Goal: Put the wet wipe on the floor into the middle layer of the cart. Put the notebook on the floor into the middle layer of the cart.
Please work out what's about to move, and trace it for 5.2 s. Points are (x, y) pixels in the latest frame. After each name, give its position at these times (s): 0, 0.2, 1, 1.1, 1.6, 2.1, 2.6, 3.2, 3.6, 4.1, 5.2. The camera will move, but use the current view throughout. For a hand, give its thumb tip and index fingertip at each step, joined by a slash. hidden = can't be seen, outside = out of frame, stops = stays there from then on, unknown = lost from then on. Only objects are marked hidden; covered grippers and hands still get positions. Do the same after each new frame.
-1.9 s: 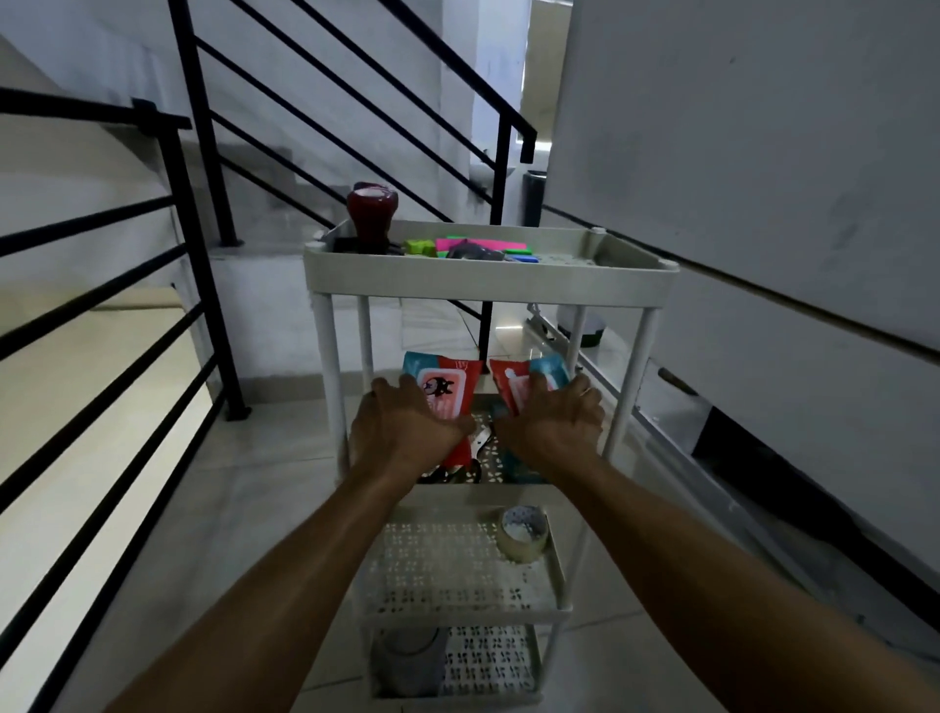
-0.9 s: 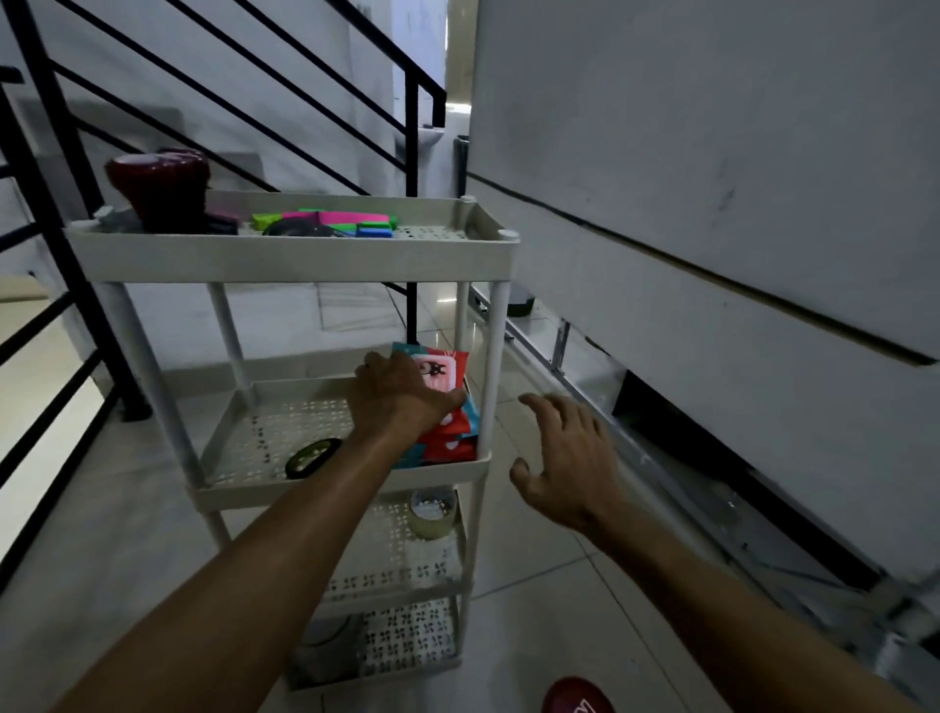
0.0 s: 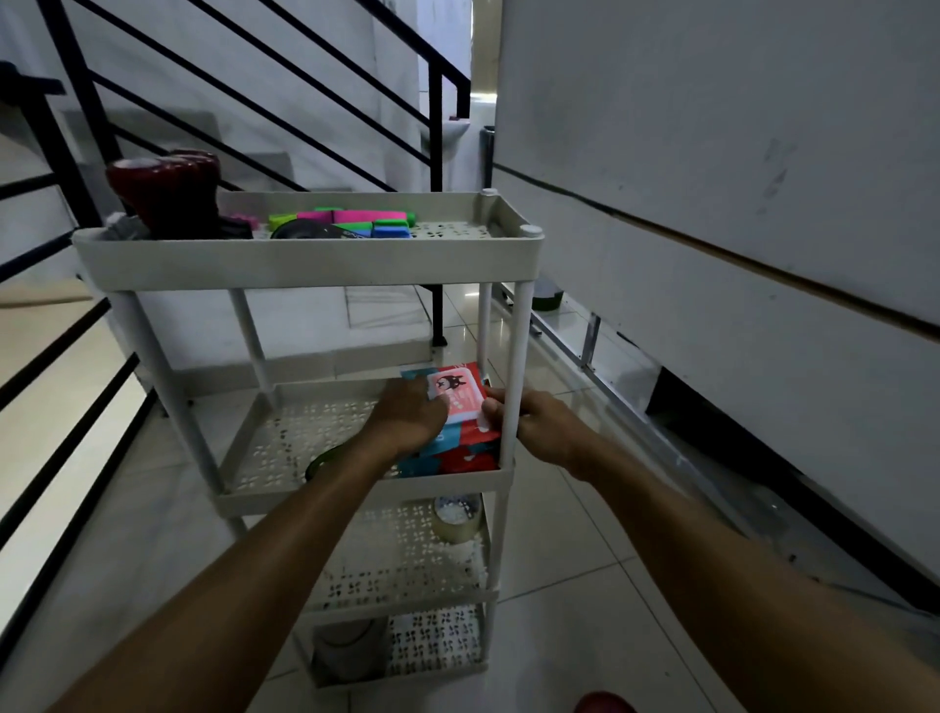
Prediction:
left hand: (442, 391)/(430, 388) (437, 390)/(437, 375) (415, 490)/(402, 432) (404, 548)/(397, 487) outside outside outside outside outside outside outside
right hand: (483, 403)/(479, 403) (487, 405)/(479, 401) (521, 520)/(548, 462) (511, 563)/(538, 493) outside/(560, 661) outside outside outside outside outside outside

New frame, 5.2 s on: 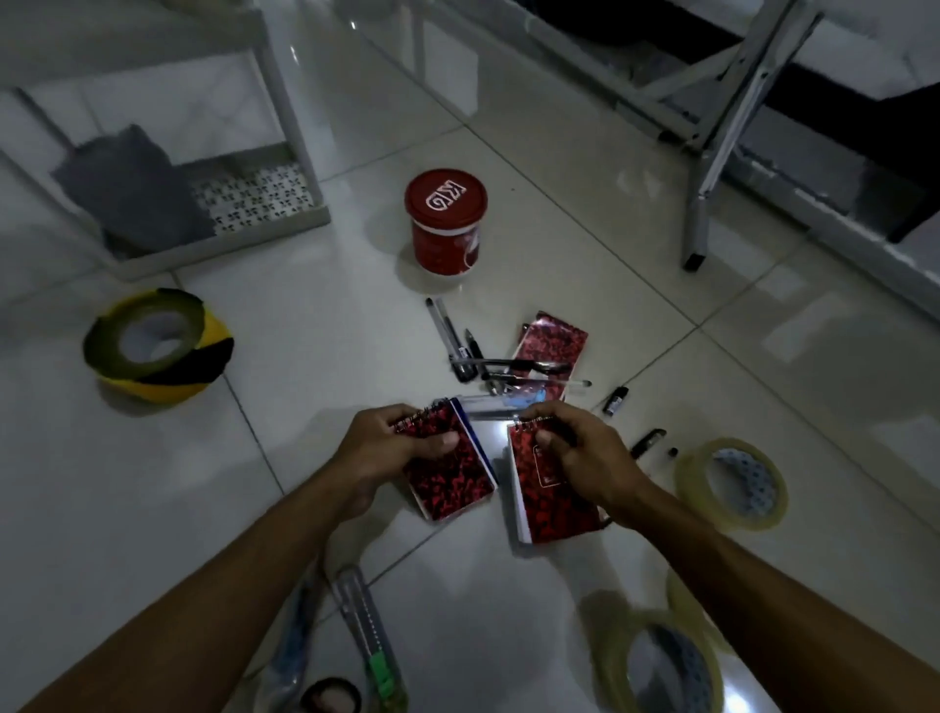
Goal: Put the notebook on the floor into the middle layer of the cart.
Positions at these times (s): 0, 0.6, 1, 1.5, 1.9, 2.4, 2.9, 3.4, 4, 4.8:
red and black patterned notebook: (445, 462) (176, 216) outside outside outside outside hidden hidden hidden hidden
blue patterned notebook: (473, 438) (275, 237) outside outside hidden hidden hidden hidden hidden hidden
red notebook with white emblem: (555, 479) (379, 217) outside outside outside outside outside outside outside outside
left hand: (459, 450)/(439, 430) (163, 123)/(176, 158) outside outside outside outside outside outside outside outside
right hand: (540, 432)/(520, 416) (305, 205)/(316, 130) outside outside unknown

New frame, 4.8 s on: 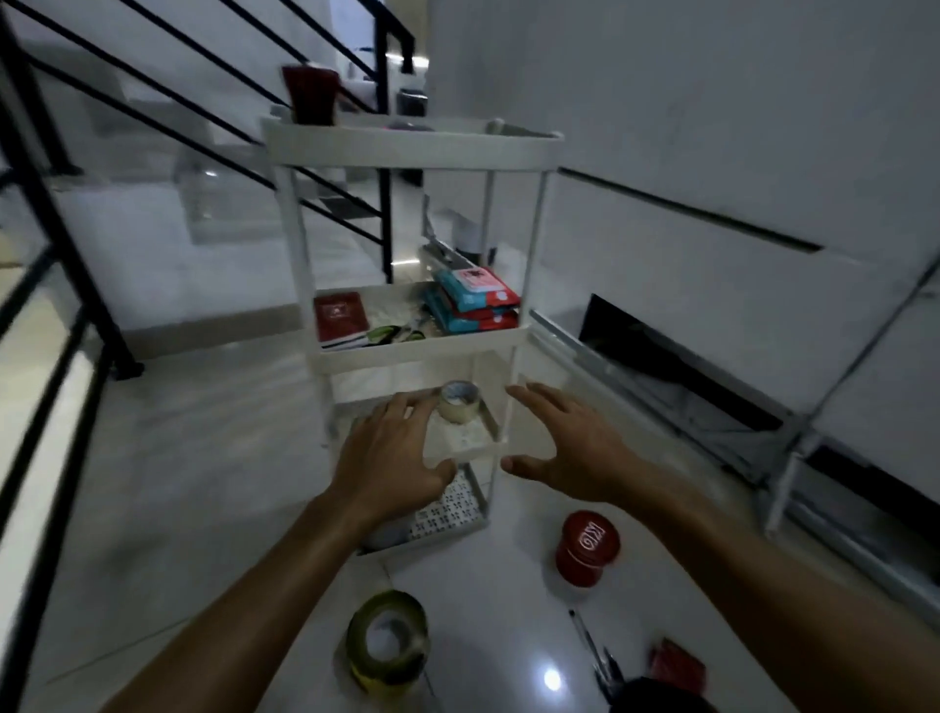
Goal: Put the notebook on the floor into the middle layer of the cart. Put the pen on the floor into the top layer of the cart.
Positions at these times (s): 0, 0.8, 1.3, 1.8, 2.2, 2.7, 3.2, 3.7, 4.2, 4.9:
red patterned notebook with barcode: (677, 667) (677, 667) (680, 685) (673, 661) (624, 575) (464, 430) (391, 313) (339, 305) (336, 314) (345, 310)
left hand: (461, 458)/(439, 387) (658, 673)/(641, 623) (647, 691)/(649, 649) (624, 646)/(627, 602) (621, 549)/(616, 552) (452, 412)/(455, 423) (367, 288)/(373, 309) (264, 384)/(259, 316) (301, 372)/(285, 302) (394, 455)/(362, 386)
right hand: (500, 459)/(512, 380) (711, 691)/(728, 641) (669, 688)/(684, 642) (663, 665)/(668, 632) (617, 573)/(613, 534) (450, 480)/(473, 393) (372, 374)/(389, 276) (308, 339)/(344, 290) (324, 343)/(332, 288) (476, 446)/(469, 364)

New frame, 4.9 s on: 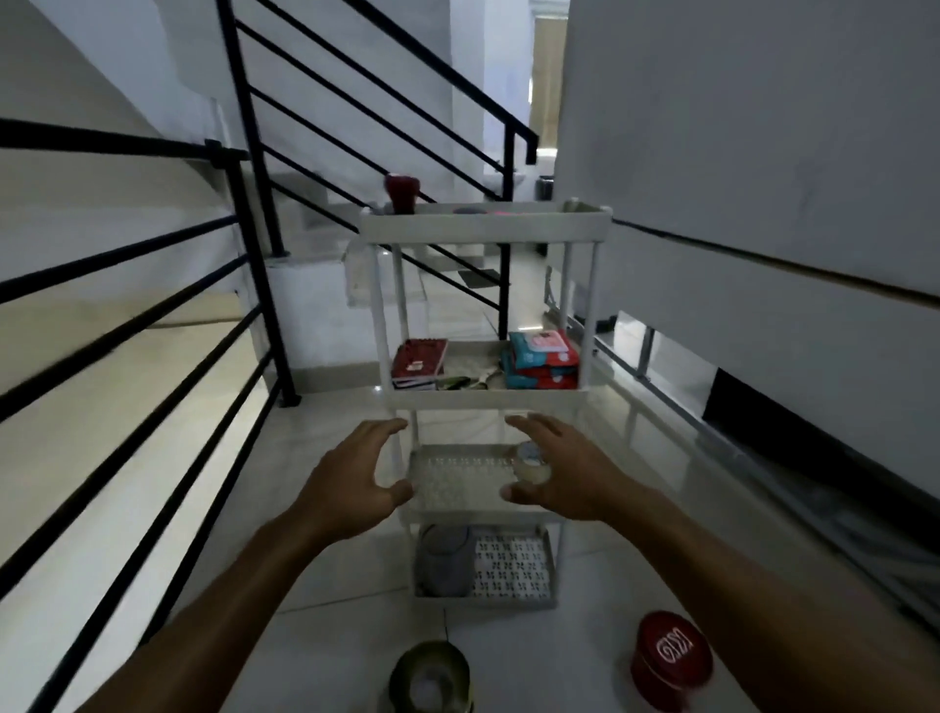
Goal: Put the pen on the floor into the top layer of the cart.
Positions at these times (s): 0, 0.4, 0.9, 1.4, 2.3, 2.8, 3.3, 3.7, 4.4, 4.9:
bunch of black and clear pens: outside outside outside outside outside outside (582, 692) (513, 548) outside (504, 132)
bunch of black and clear pens: outside outside outside outside outside outside outside (587, 559) (581, 19) (565, 126)
left hand: (419, 481)/(405, 418) outside/(579, 663) outside outside outside outside (589, 690)/(568, 692) (543, 575)/(515, 572) (468, 64)/(476, 69) (514, 170)/(517, 169)
right hand: (501, 490)/(509, 412) outside/(636, 670) outside outside outside outside outside (571, 585)/(602, 610) (576, 107)/(588, 129) (562, 177)/(562, 181)

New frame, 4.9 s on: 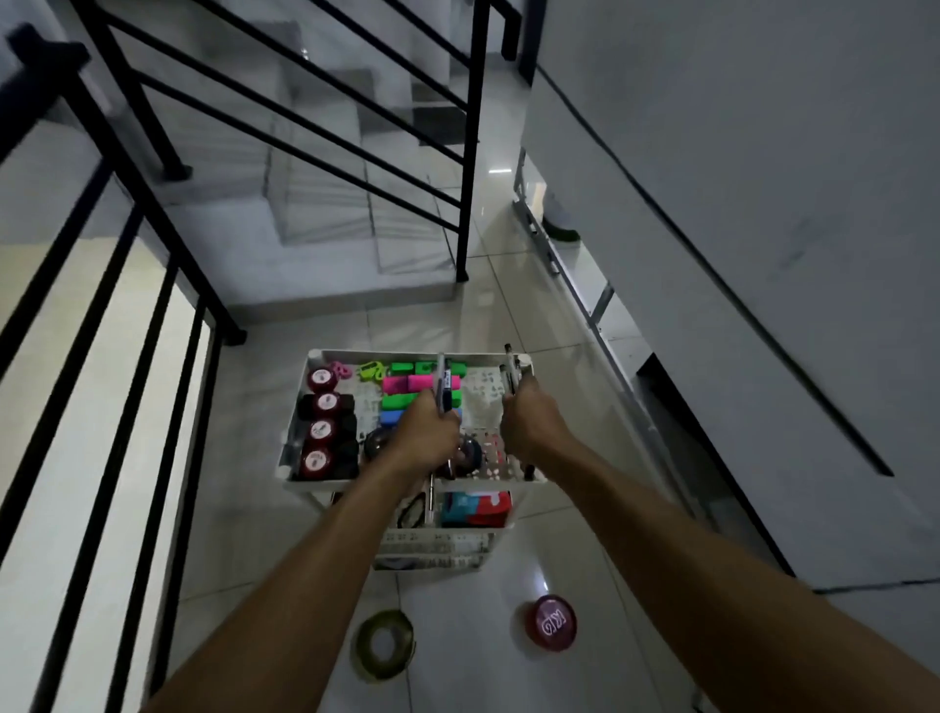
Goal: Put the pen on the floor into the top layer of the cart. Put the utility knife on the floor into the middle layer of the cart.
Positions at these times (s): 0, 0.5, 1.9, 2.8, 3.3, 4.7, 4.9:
bunch of black and clear pens: (442, 400) (452, 391) (499, 402) (507, 414) (498, 415) stops
bunch of black and clear pens: (514, 385) (501, 403) (522, 424) stops
left hand: (454, 411)/(458, 404) (462, 409)/(465, 392) (519, 444)/(508, 378) (521, 438)/(505, 395) (481, 625)/(467, 556) outside outside
right hand: (508, 408)/(511, 387) (495, 419)/(503, 369) (501, 400)/(493, 354) (571, 473)/(572, 438) (534, 634)/(562, 559) outside outside

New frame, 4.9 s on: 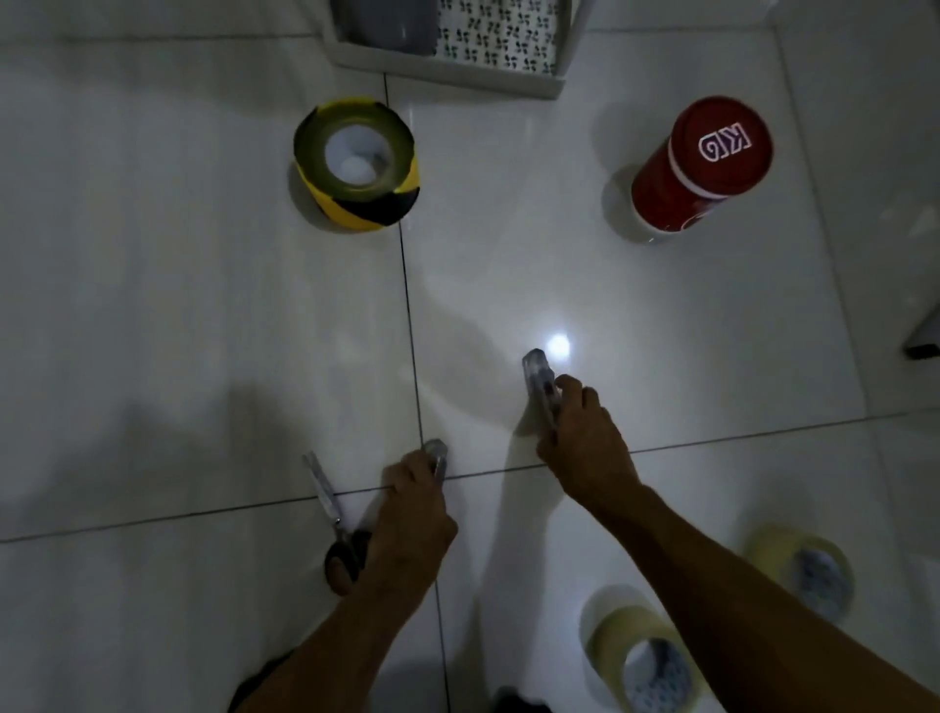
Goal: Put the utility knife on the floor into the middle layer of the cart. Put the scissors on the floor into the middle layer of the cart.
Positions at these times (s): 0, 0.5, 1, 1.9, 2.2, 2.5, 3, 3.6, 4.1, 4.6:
pair of utility knives, blue and green: (427, 485) (402, 405) hidden hidden hidden hidden hidden hidden hidden hidden
blue utility knife in clear wrap: (546, 397) (546, 353) hidden hidden hidden hidden hidden hidden hidden hidden
left hand: (435, 508)/(425, 459) (422, 467)/(402, 412) unknown
right hand: (545, 436)/(557, 387) (540, 425)/(560, 338) unknown

